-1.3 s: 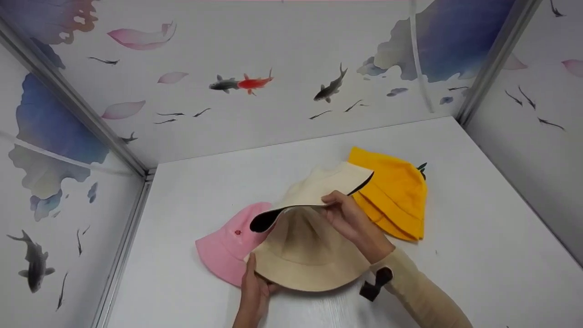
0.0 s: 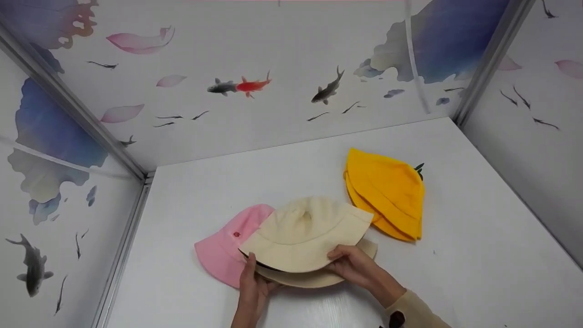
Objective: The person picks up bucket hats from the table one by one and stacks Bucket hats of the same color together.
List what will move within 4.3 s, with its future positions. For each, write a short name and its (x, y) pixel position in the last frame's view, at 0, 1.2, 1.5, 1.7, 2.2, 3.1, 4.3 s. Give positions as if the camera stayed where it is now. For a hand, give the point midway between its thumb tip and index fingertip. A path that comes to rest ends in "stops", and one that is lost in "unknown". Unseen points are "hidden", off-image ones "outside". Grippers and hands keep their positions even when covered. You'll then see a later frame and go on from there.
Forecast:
cream bucket hat with black lining: (306, 234) (307, 237) (307, 239) (308, 239) (307, 239) (315, 239) (301, 182)
beige bucket hat: (310, 278) (318, 283) (319, 284) (319, 285) (321, 287) (325, 287) (313, 219)
left hand: (260, 246) (268, 252) (271, 249) stops
right hand: (333, 253) (363, 224) (367, 232) (369, 233) (362, 231) (361, 236) (349, 183)

